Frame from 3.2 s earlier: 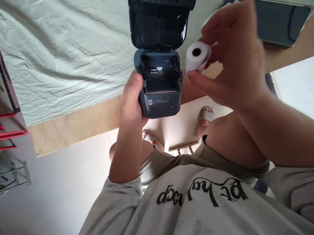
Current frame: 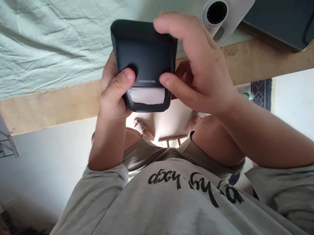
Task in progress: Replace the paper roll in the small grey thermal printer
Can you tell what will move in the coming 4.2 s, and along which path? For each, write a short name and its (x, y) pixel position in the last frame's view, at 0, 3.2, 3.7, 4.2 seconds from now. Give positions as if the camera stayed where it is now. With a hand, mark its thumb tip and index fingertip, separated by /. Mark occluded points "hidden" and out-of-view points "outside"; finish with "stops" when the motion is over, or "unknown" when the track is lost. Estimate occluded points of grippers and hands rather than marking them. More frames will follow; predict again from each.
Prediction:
small grey thermal printer: (146, 67) (148, 79) (147, 71) (148, 72)
white paper roll with narrow core: (147, 95) hidden hidden (235, 43)
left hand: (125, 61)/(140, 49) (117, 59)/(134, 25) (117, 61)/(128, 20) (120, 60)/(130, 20)

